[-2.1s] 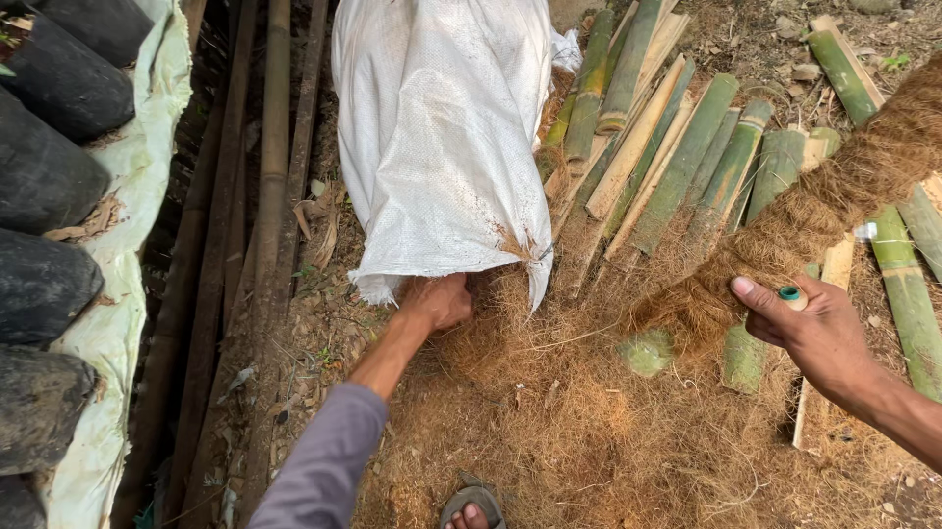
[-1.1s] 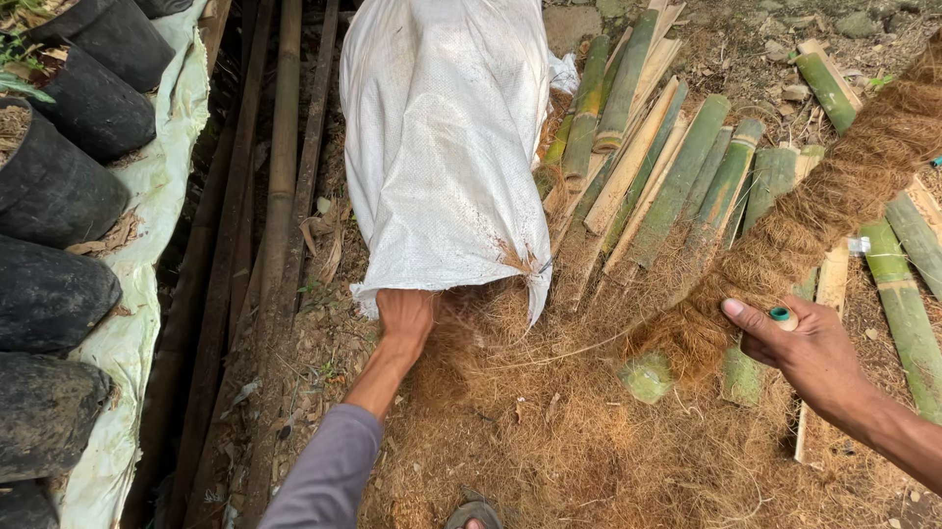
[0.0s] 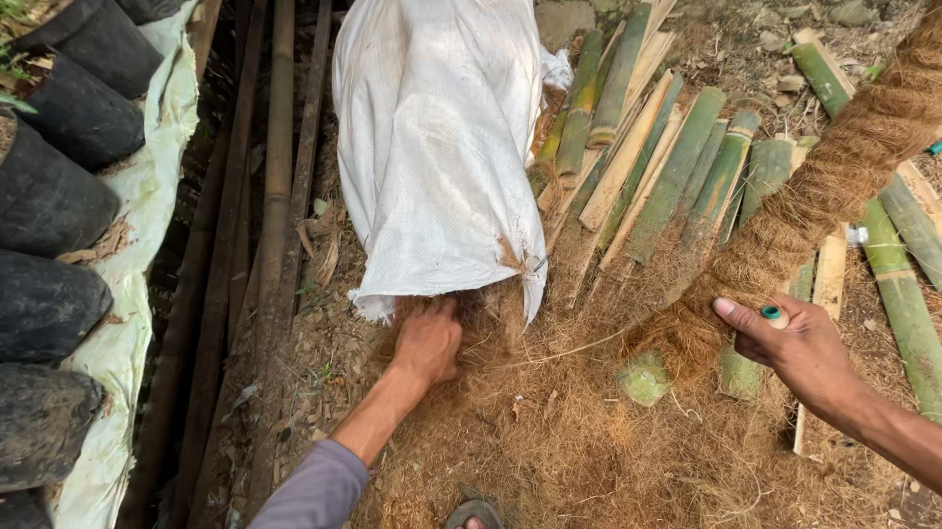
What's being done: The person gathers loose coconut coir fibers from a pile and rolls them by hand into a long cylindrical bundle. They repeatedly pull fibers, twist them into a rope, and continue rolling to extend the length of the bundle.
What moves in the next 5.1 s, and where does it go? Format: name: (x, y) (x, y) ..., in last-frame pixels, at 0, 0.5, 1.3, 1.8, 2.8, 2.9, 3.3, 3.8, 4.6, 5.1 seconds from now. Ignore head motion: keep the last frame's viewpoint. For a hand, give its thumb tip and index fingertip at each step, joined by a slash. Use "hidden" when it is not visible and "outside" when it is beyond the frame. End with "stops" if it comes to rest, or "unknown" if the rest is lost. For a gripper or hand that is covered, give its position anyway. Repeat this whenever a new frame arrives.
coir-wrapped bamboo pole: (807, 203) (809, 199) (806, 192) (817, 191) (829, 177) (816, 184) (808, 178) (808, 171) (804, 172) (801, 186)
small twine spool with green core: (774, 316) (774, 317) (761, 317) (764, 322) (753, 323) (750, 320) (741, 320) (729, 322) (722, 327) (754, 314)
clump of loose coir fibers: (449, 360) (470, 335) (468, 326) (467, 325) (415, 311) (287, 256) (427, 349) (618, 371) (619, 369) (520, 366)
left hand: (439, 350)/(441, 328) (441, 319)/(449, 310) (430, 325)/(422, 312) (443, 336)/(427, 312) (390, 277)/(359, 266) (304, 272)/(269, 265) (361, 315)/(357, 321) (628, 411)/(601, 316) (600, 393)/(585, 325) (501, 346)/(472, 315)
right hand: (727, 317)/(756, 347) (728, 319)/(763, 351) (711, 320)/(749, 350) (717, 322)/(743, 352) (702, 313)/(709, 325) (703, 317)/(730, 352) (695, 317)/(725, 353) (684, 319)/(711, 353) (677, 321)/(703, 353) (710, 314)/(726, 349)

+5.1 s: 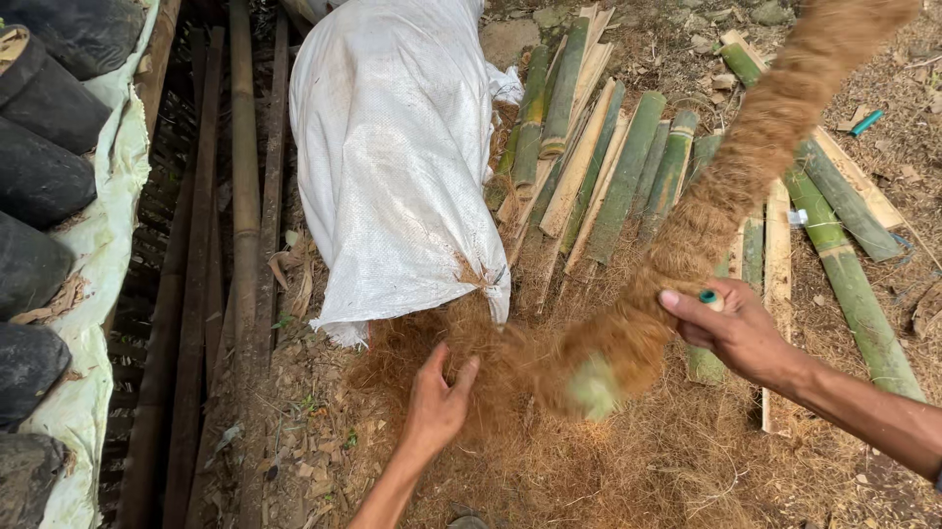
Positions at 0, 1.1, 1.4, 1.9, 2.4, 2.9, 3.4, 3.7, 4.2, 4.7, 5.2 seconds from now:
coir-wrapped bamboo pole: (736, 176) (695, 246) (697, 253) (760, 174) (767, 174) (756, 173) (764, 172) (752, 173) (741, 158) (743, 151) (527, 142)
small twine spool with green core: (711, 300) (740, 339) (748, 339) (717, 306) (701, 315) (705, 295) (694, 304) (678, 311) (644, 330) (626, 335) hidden
clump of loose coir fibers: (500, 375) (438, 326) (418, 335) (472, 358) (573, 369) (471, 394) (580, 366) (587, 359) (570, 344) (558, 338) hidden
left hand: (480, 357)/(450, 330) (402, 322)/(399, 296) (388, 340)/(355, 296) (443, 328)/(443, 289) (590, 377)/(556, 319) (462, 335)/(465, 310) (565, 362)/(544, 341) (578, 382)/(551, 335) (592, 382)/(531, 297) (569, 371)/(528, 300) (524, 313)/(483, 284)
right hand: (671, 304)/(690, 336) (706, 363)/(712, 377) (707, 356)/(748, 369) (676, 311)/(703, 346) (657, 316)/(671, 347) (664, 295)/(697, 331) (652, 306)/(681, 341) (636, 309)/(655, 344) (602, 327)/(619, 355) (587, 333)/(609, 365) (604, 405)/(595, 402)

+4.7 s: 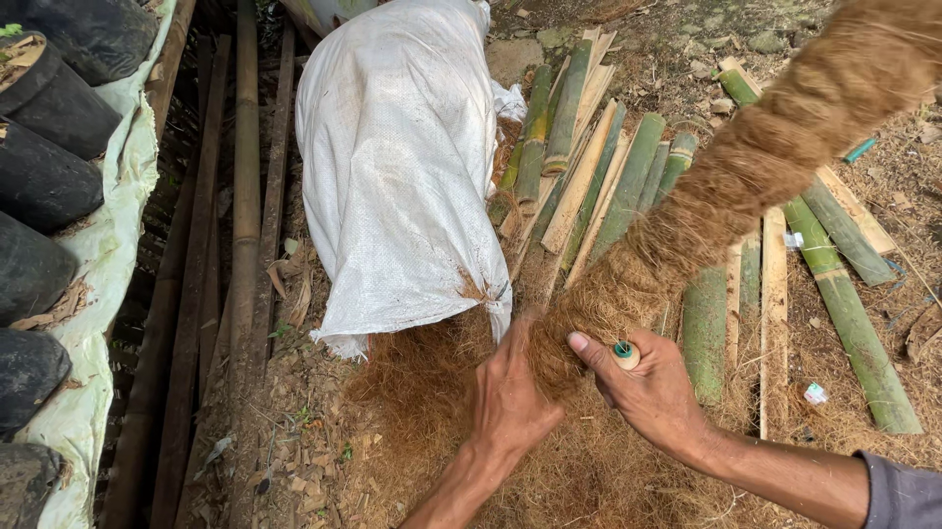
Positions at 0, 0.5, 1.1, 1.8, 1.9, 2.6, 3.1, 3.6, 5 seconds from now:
coir-wrapped bamboo pole: (743, 176) (531, 160) (702, 318) (738, 467) (703, 234) (589, 225) (505, 203) (681, 254) (710, 471)
left hand: (567, 389)/(527, 317) (524, 330)/(483, 299) (583, 425)/(543, 392) (541, 476)/(565, 411) (545, 445)/(535, 364) (560, 454)/(508, 370) (527, 430)/(532, 377) (541, 411)/(518, 368) (521, 440)/(518, 392)
right hand: (587, 352)/(608, 384) (602, 425)/(593, 422) (572, 418)/(567, 417) (622, 457)/(606, 446) (607, 449)/(597, 434) (569, 466)/(557, 446) (575, 466)/(588, 453) (581, 443)/(588, 439) (698, 448)/(627, 412)

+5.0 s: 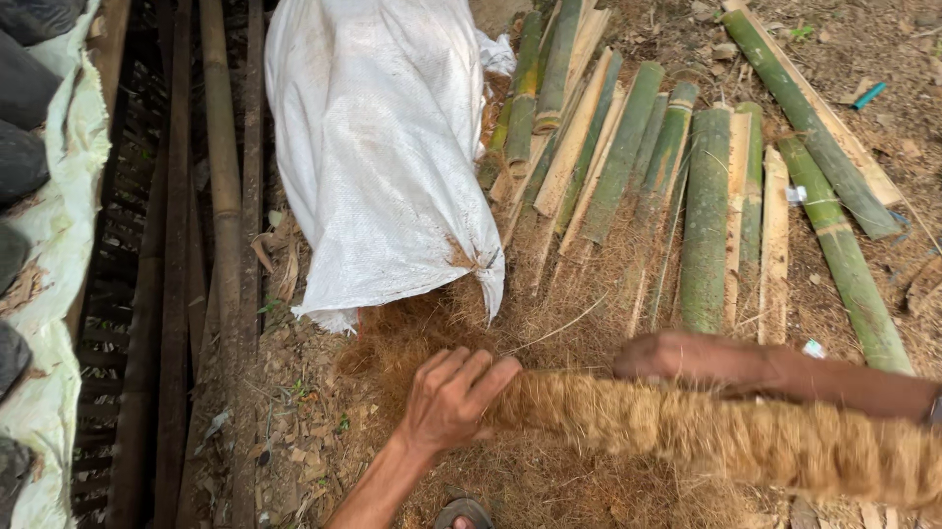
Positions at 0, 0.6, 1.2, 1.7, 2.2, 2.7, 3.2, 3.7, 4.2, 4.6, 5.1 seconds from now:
coir-wrapped bamboo pole: (706, 429) (706, 440) (699, 423) (716, 407) (690, 450) (683, 442) (613, 437) (585, 440) (574, 441) (568, 444) (562, 446)
small twine spool with green core: hidden (596, 359) (587, 363) (580, 366) (586, 380) (614, 370) (596, 366) (587, 370) (591, 375) (586, 382) (587, 391)
left hand: (519, 406)/(514, 360) (560, 393)/(545, 384) (544, 410)/(523, 364) (526, 381)/(529, 370) (548, 436)/(584, 372) (553, 444)/(550, 351) (546, 392)/(523, 316) (488, 341)/(501, 319) (508, 316)/(507, 301) (439, 313)/(517, 304) (540, 340)/(541, 343)
right hand: (695, 409)/(624, 376) (578, 393)/(591, 392) (600, 420)/(608, 419) (558, 422)/(577, 381) (574, 440)/(575, 418) (610, 441)/(600, 367) (565, 427)/(569, 382) (557, 419)/(576, 383) (551, 417)/(574, 402) (551, 416)/(593, 408) (550, 420)/(583, 419)

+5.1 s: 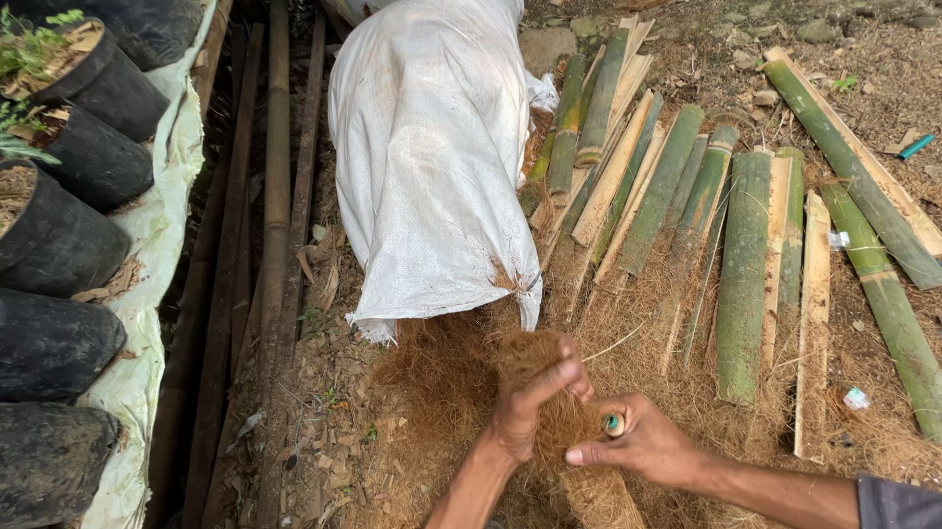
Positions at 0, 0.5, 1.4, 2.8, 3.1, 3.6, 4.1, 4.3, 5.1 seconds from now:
coir-wrapped bamboo pole: (589, 478) (542, 463) (651, 407) (557, 463) (573, 464) (594, 471) (577, 392) (563, 395) (591, 467)
small twine spool with green core: (615, 425) (642, 428) hidden (601, 326) (593, 300) (531, 324) (509, 436) (500, 484) (610, 388)
left hand: (574, 366)/(573, 370) (535, 364)/(540, 368) (388, 294)/(399, 301) (533, 387)/(536, 391) (590, 411)/(582, 410) (613, 418)/(618, 432) (572, 414)/(588, 431) (575, 403)/(592, 415) (552, 402)/(606, 404)
right hand: (576, 451)/(609, 453) (607, 443)/(629, 445) (515, 421)/(498, 387) (579, 323)/(579, 336) (572, 306)/(584, 317) (535, 362)/(559, 359) (517, 449)/(529, 443) (518, 477)/(543, 459) (575, 403)/(591, 407)

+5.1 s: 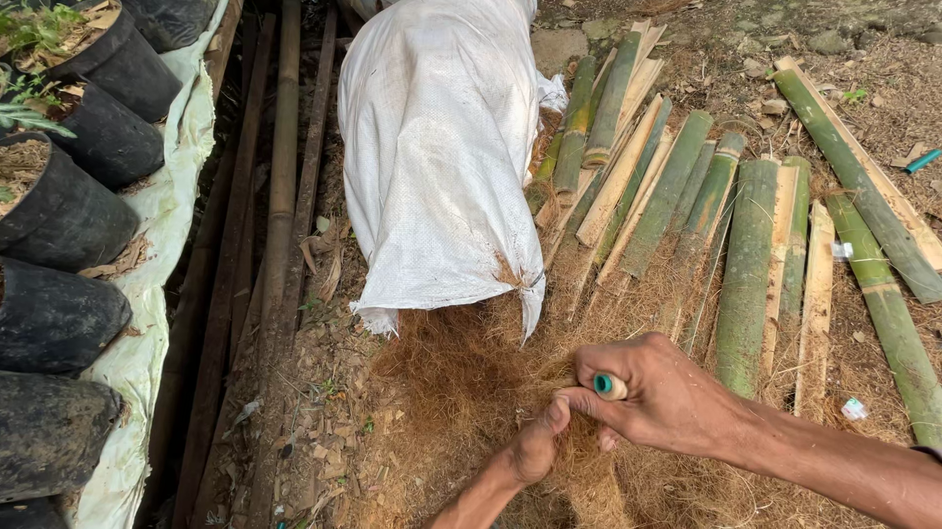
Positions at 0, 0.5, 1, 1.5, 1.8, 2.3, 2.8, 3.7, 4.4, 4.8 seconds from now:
coir-wrapped bamboo pole: (586, 467) (582, 462) (576, 472) outside (562, 431) (575, 491) (593, 517) (571, 464) (566, 436) (632, 427)
small twine spool with green core: (609, 386) (653, 374) hidden hidden hidden (651, 403) (515, 457) (623, 433) (637, 431) (612, 337)
left hand: (549, 400)/(603, 405) (542, 392)/(607, 415) (555, 387)/(615, 412) (642, 493)/(639, 508) (583, 422)/(596, 455) (565, 425)/(605, 474) (600, 471)/(617, 502) (596, 509)/(608, 486) (589, 465)/(605, 459) (650, 479)/(647, 478)
right hand: (573, 400)/(589, 406) (608, 400)/(642, 416) (644, 379)/(681, 401) (522, 452)/(562, 445) (562, 508)/(575, 502) (616, 416)/(647, 433) (525, 478)/(564, 452) (596, 446)/(586, 429) (622, 417)/(605, 413) (606, 373)/(608, 373)

